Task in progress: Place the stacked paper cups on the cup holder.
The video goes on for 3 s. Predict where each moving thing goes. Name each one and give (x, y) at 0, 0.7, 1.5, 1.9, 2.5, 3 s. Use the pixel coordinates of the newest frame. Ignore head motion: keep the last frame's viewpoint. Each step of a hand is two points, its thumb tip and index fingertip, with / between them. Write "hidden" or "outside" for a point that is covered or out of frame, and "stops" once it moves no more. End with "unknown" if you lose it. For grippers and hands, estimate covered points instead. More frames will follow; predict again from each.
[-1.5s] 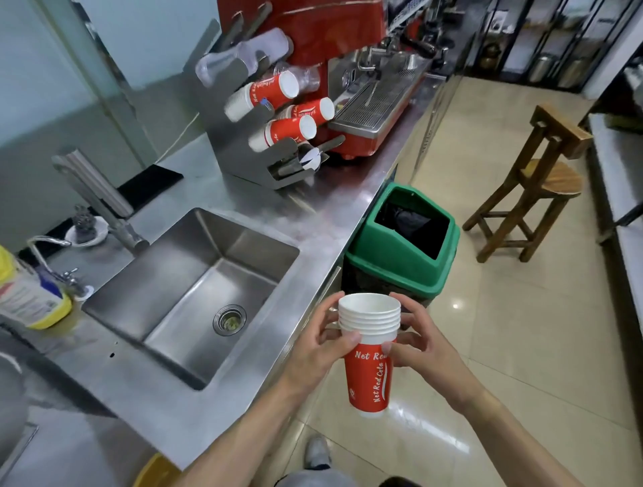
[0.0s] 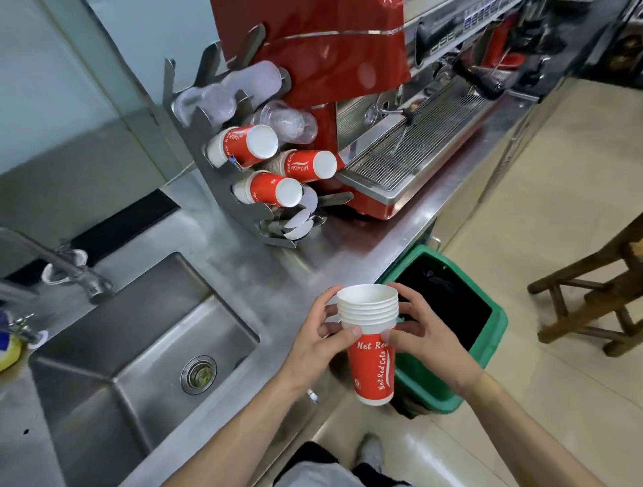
stack of red and white paper cups: (370, 345) (349, 270) (309, 210) (297, 198) (283, 187) (279, 181)
left hand: (360, 331)/(343, 288) (328, 254)/(317, 241) (299, 208)/(303, 213) (294, 196)/(304, 209) (280, 185)/(293, 198) (297, 197)/(282, 183)
right hand: (381, 332)/(387, 286) (350, 267)/(352, 224) (304, 205)/(307, 179) (298, 191)/(295, 171) (300, 197)/(288, 169) (303, 192)/(294, 170)

